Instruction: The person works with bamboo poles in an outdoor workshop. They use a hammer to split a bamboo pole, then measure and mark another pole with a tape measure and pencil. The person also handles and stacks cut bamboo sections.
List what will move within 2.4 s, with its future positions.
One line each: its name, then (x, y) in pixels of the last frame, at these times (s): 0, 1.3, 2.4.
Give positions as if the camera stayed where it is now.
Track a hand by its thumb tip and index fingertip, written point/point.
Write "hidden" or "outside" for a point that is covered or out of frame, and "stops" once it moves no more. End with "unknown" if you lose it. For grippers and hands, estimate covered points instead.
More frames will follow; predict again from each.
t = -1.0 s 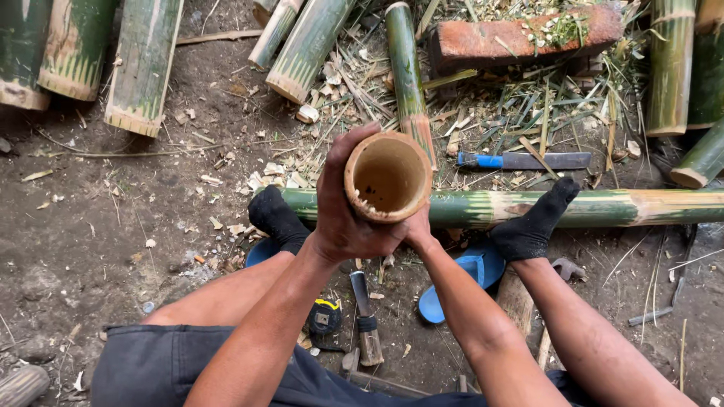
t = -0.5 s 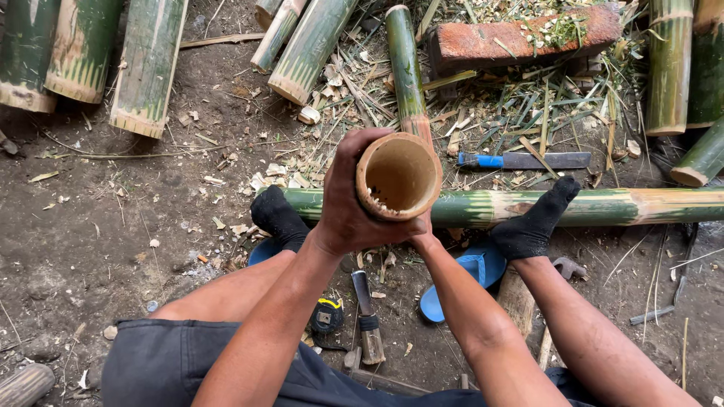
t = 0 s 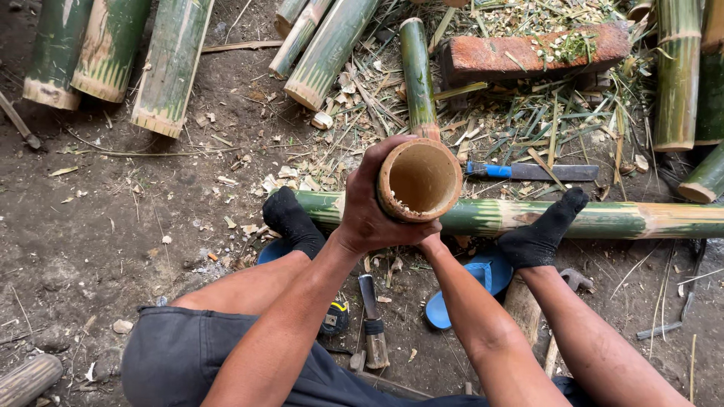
right hand: (395, 210)/(399, 196) (369, 245)/(369, 241) (405, 223)/(408, 210)

